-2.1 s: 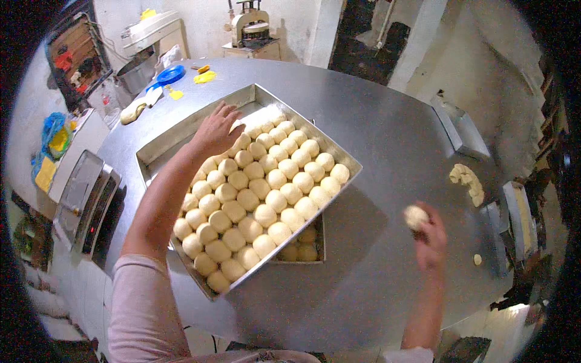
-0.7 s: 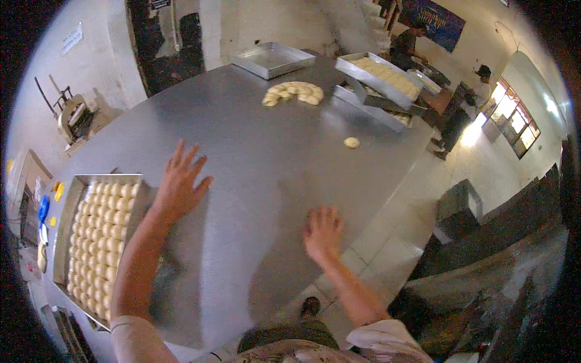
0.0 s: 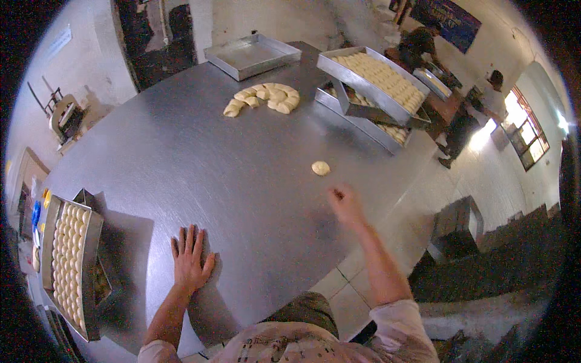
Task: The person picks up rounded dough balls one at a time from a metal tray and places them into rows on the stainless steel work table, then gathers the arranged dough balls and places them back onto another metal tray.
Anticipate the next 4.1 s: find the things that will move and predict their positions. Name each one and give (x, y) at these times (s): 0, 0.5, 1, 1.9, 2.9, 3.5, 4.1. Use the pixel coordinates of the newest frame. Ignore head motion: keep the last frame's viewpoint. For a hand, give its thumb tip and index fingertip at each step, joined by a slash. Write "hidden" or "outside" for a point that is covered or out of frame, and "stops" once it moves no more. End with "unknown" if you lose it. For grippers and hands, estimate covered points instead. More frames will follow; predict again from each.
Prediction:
segmented dough slab: (265, 95) (265, 95) (227, 105) (170, 216) stops
round dough ball: hidden hidden hidden hidden (127, 304) (128, 338) (130, 333)
round dough ball: hidden hidden hidden hidden (141, 290) (203, 287) (239, 266)
left hand: (212, 254)/(201, 231) (213, 260)/(196, 244) (220, 255)/(203, 240) (182, 303)/(161, 295) (138, 320)/(127, 302) (133, 338)/(128, 336) (135, 337)/(129, 328)
right hand: (326, 195)/(328, 192) (292, 101)/(305, 101) (231, 90)/(222, 94) (261, 180)/(262, 168) (133, 302)/(120, 285) (192, 275)/(194, 261) (220, 273)/(225, 264)

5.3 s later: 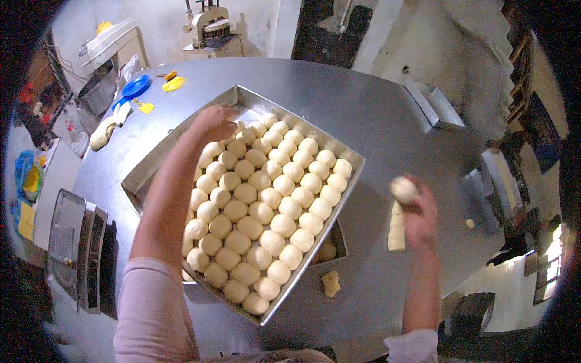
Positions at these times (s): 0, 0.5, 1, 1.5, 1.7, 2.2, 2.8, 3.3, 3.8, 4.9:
round dough ball: (403, 190) (246, 120) (246, 120) (246, 120) (246, 120) (246, 120) (246, 120) hidden hidden hidden
round dough ball: hidden hidden (411, 245) (406, 292) (432, 261) (415, 272) (425, 228) (268, 107) hidden hidden
small dough piece: (330, 283) (330, 283) (330, 283) (330, 288) (319, 280) (307, 315) (229, 326) (176, 330) (378, 294) (427, 241)
left hand: (231, 130)/(236, 117) (235, 137)/(236, 124) (367, 255)/(370, 227) (349, 295)/(359, 278) (329, 289)/(336, 272) (335, 311)/(324, 318) (245, 338)/(225, 327) (183, 332)/(167, 327) (340, 322)/(346, 308) (370, 313)/(365, 306)
right hand: (416, 195)/(409, 177) (270, 101)/(272, 96) (407, 244)/(415, 224) (404, 284)/(411, 279) (426, 262)/(432, 260) (416, 262)/(420, 260) (431, 236)/(429, 217) (275, 103)/(277, 94) (385, 299)/(377, 284) (424, 248)/(429, 244)

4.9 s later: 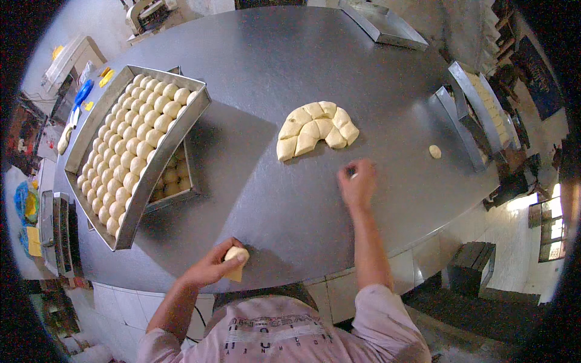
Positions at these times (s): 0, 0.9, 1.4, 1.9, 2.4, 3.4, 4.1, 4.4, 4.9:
small dough piece: (351, 172) (77, 152) (76, 178) stops
small dough piece: (236, 257) (117, 282) (96, 277) (155, 240) (190, 245) (117, 249) (111, 269) (152, 253) (325, 211)
small dough piece: (234, 272) (123, 285) (98, 268) (327, 242) (363, 210) (390, 191) (80, 167) stops
left hand: (239, 262)/(242, 253) (113, 290)/(107, 273) (95, 282)/(87, 273) (154, 248)/(147, 239) (211, 249)/(194, 244) (120, 264)/(106, 244) (98, 284)/(106, 266) (109, 280)/(148, 263) (267, 156)/(262, 148)
right hand: (347, 181)/(355, 175) (85, 139)/(88, 120) (65, 179)/(63, 168) (318, 237)/(322, 221) (349, 204)/(358, 200) (389, 177)/(390, 172) (67, 181)/(66, 174) (156, 258)/(139, 245) (312, 208)/(325, 201)

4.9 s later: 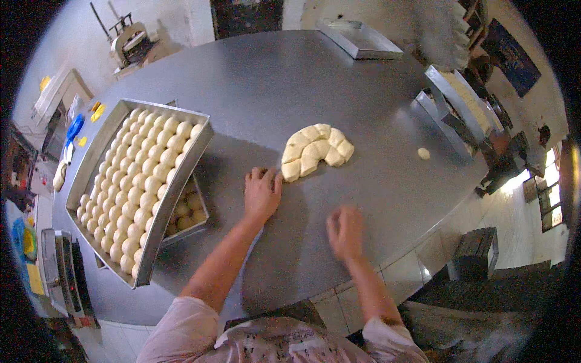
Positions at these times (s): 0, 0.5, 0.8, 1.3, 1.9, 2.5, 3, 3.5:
small dough piece: (338, 224) (373, 219) (369, 216) (362, 169) (96, 186) hidden hidden hidden
torn dough piece: (290, 171) (283, 181) (242, 238) (147, 290) (111, 318) (205, 285) (222, 273) (248, 264)
small dough piece: hidden hidden hidden (168, 307) (123, 318) (300, 252) (348, 234) (377, 186)
left hand: (279, 178)/(272, 172) (284, 176)/(274, 169) (241, 238)/(232, 229) (151, 304)/(143, 269) (114, 322)/(106, 309) (204, 292)/(198, 275) (225, 264)/(213, 265) (251, 272)/(241, 257)
right hand: (326, 222)/(337, 214) (368, 216)/(375, 210) (361, 208)/(367, 204) (372, 170)/(365, 157) (94, 177)/(94, 168) (301, 254)/(297, 240) (343, 225)/(350, 215) (372, 181)/(378, 180)

